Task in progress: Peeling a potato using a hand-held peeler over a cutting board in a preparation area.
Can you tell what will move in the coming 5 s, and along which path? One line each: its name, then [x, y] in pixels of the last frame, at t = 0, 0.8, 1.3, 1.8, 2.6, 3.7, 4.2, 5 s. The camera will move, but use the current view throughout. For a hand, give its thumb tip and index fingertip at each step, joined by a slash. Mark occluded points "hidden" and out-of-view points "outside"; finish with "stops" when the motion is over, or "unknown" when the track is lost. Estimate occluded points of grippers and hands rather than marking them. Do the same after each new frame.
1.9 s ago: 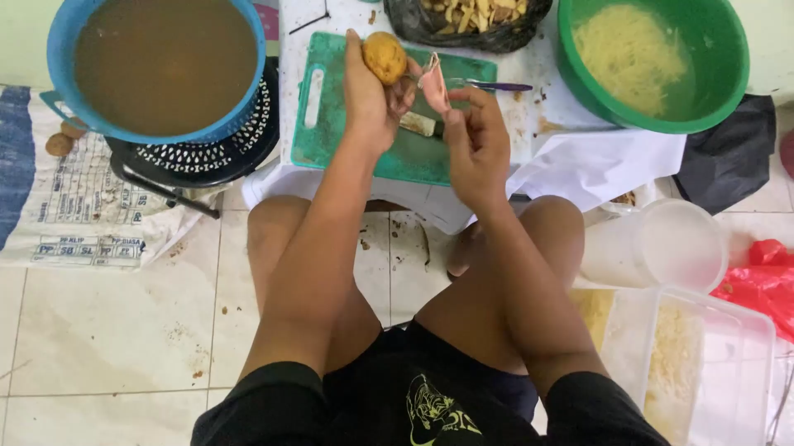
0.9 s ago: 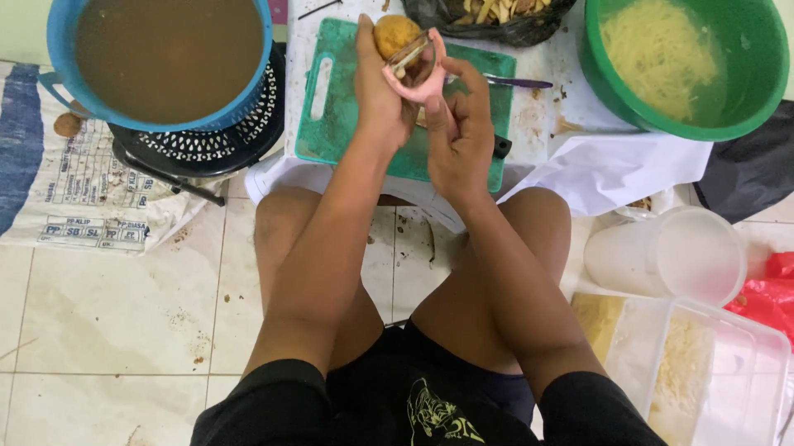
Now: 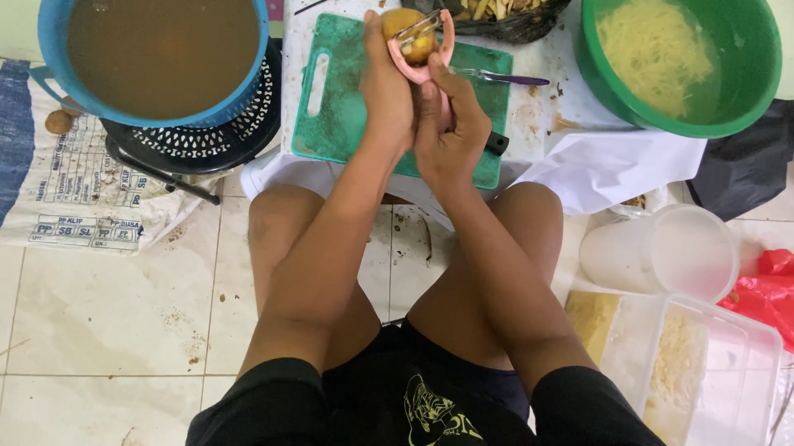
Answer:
potato: [408, 33] [417, 28] [407, 26] [400, 32] [397, 36] [402, 30] [404, 46] [372, 36]
left hand: [371, 21]/[419, 39] [377, 26]/[392, 1] [368, 11]/[413, 13] [360, 11]/[402, 23] [367, 8]/[403, 34] [369, 22]/[398, 42] [378, 23]/[387, 47] [341, 3]/[376, 46]
right hand: [429, 87]/[434, 61] [441, 86]/[457, 55] [438, 82]/[444, 56] [418, 93]/[426, 68] [411, 84]/[426, 57] [422, 74]/[428, 61] [426, 67]/[424, 58] [437, 77]/[431, 78]

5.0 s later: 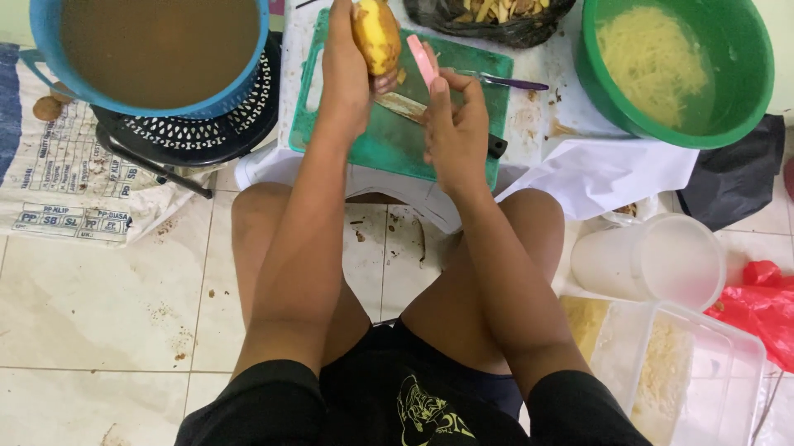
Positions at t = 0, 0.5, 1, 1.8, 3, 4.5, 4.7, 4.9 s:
potato: [376, 35] [387, 27] [386, 24] [400, 27] [400, 36] [369, 27] [381, 24] [385, 22]
pink Y-shaped peeler: [429, 72] [416, 90] [419, 84] [425, 68] [417, 69] [421, 79] stops
left hand: outside/[380, 45] [347, 8]/[402, 37] [344, 11]/[405, 29] [362, 24]/[361, 1] [363, 28]/[369, 2] [338, 4]/[375, 12] [355, 4]/[397, 38] [356, 7]/[407, 39]
right hand: [440, 79]/[434, 79] [415, 104]/[438, 75] [418, 100]/[444, 69] [427, 83]/[445, 51] [416, 78]/[431, 54] [428, 88]/[449, 44] [416, 94]/[428, 56] [419, 91]/[435, 58]

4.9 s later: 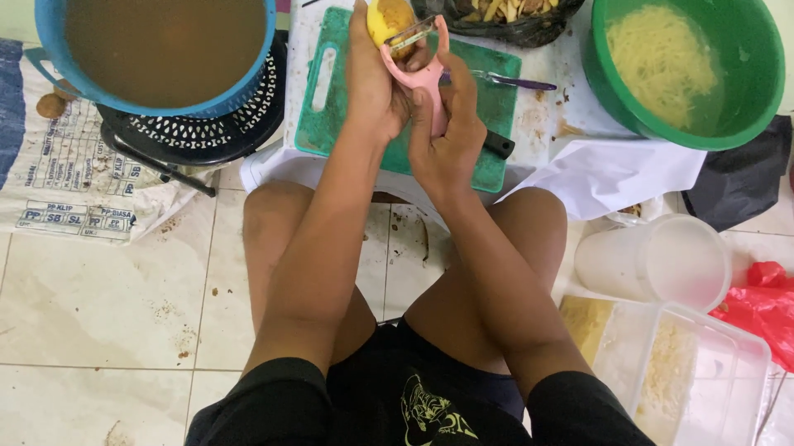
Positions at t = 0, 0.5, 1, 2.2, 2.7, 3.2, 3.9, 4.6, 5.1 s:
potato: [391, 21] [405, 28] [417, 28] [395, 38] [395, 45] [403, 47] [367, 44] [379, 33] [390, 41]
pink Y-shaped peeler: [424, 78] [429, 70] [445, 68] [428, 76] [425, 75] [426, 72] [421, 90] [413, 87] [413, 85]
left hand: [362, 6]/[413, 38] [367, 13]/[418, 36] [386, 14]/outside [352, 11]/[376, 47] [371, 13]/[390, 54] [372, 9]/[376, 65] [338, 5]/[381, 30] [366, 15]/[396, 21] [371, 22]/[389, 34]
right hand: [426, 91]/[442, 58] [429, 86]/[437, 58] [446, 83]/[444, 72] [428, 90]/[428, 74] [427, 86]/[431, 60] [431, 83]/[432, 67] [435, 77]/[419, 94] [414, 103]/[414, 83] [414, 99]/[414, 81]

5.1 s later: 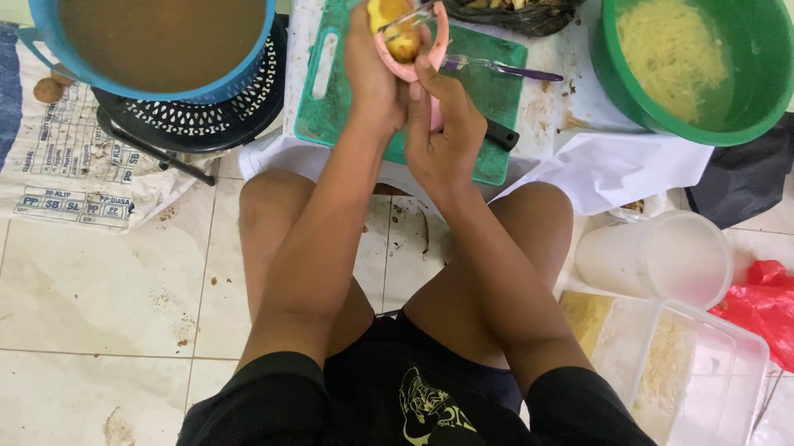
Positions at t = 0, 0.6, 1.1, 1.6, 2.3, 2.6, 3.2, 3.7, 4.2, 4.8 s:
potato: [395, 26] [408, 24] [417, 29] [370, 16] [375, 19] [393, 24] [414, 22] [421, 40] [377, 14] [378, 12]
pink Y-shaped peeler: [418, 72] [430, 67] [453, 53] [422, 71] [408, 75] [418, 68] [432, 62] [441, 33] [426, 63] [419, 70]
left hand: [375, 6]/[393, 19] outside/[397, 19] outside outside outside/[396, 15] outside/[386, 13] [407, 13]/[410, 1] [399, 3]/[402, 36] outside outside
right hand: [419, 87]/[419, 68] [432, 83]/[433, 60] [458, 67]/[456, 50] [424, 87]/[424, 67] [411, 90]/[410, 71] [417, 86]/[419, 64] [433, 81]/[436, 57] [452, 43]/[439, 54] [431, 79]/[429, 57] [417, 87]/[419, 62]

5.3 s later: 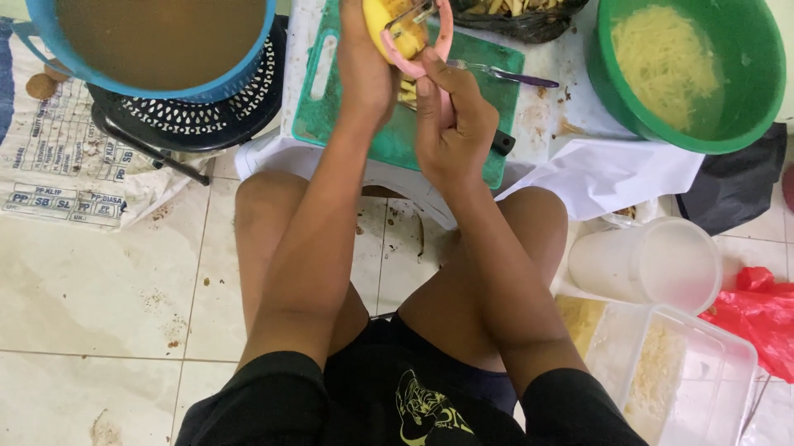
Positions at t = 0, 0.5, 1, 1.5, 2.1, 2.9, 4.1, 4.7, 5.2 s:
potato: [393, 25] [396, 23] [417, 37] [394, 21] [385, 16] [389, 23] [409, 17] [401, 11] [411, 34]
pink Y-shaped peeler: [424, 67] [424, 67] [437, 52] [447, 49] [419, 72] [412, 61] [427, 58] [420, 43] [430, 20]
left hand: [396, 19]/outside [385, 13]/[394, 9] [394, 6]/[405, 44] outside/[382, 21] outside/[392, 17] [369, 0]/[387, 29] outside/[405, 15] outside/[389, 21] outside/[409, 43]
right hand: [426, 83]/[430, 58] [422, 85]/[424, 58] [442, 67]/[439, 101] [463, 49]/[449, 64] [420, 88]/[423, 68] [415, 77]/[416, 53] [425, 74]/[430, 48] [422, 58]/[419, 35] [438, 33]/[427, 31]

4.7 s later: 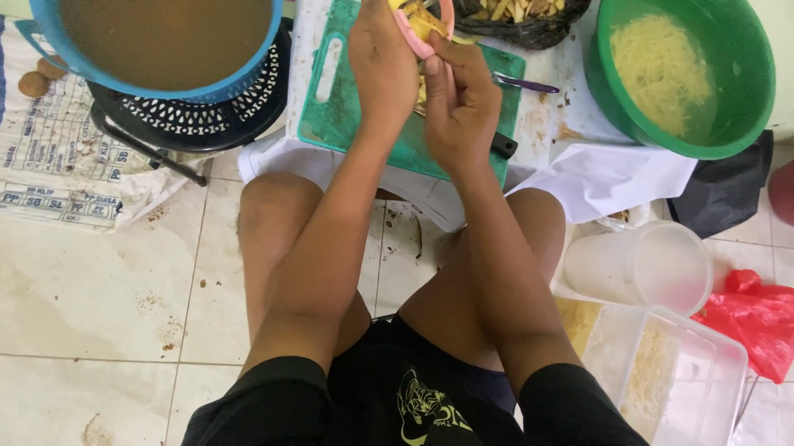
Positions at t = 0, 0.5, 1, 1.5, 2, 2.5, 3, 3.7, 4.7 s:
potato: [413, 17] [422, 40] [395, 22] [394, 10] [413, 18] [415, 22] [424, 25] [410, 18] [446, 42]
pink Y-shaped peeler: [432, 50] [443, 27] [456, 48] [447, 69] [437, 72] [436, 70] [442, 67] [439, 75] [473, 48]
left hand: outside/[400, 27] outside/[420, 49] outside/[424, 11] outside [371, 2]/[440, 21] [402, 3]/[424, 26] [410, 2]/[421, 26] outside/[423, 20] outside/[444, 27]
right hand: [434, 64]/[430, 41] [451, 40]/[439, 38] [464, 63]/[454, 63] [450, 83]/[449, 66] [435, 88]/[441, 65] [433, 87]/[438, 63] [434, 82]/[442, 59] [435, 90]/[440, 67] [478, 61]/[467, 68]

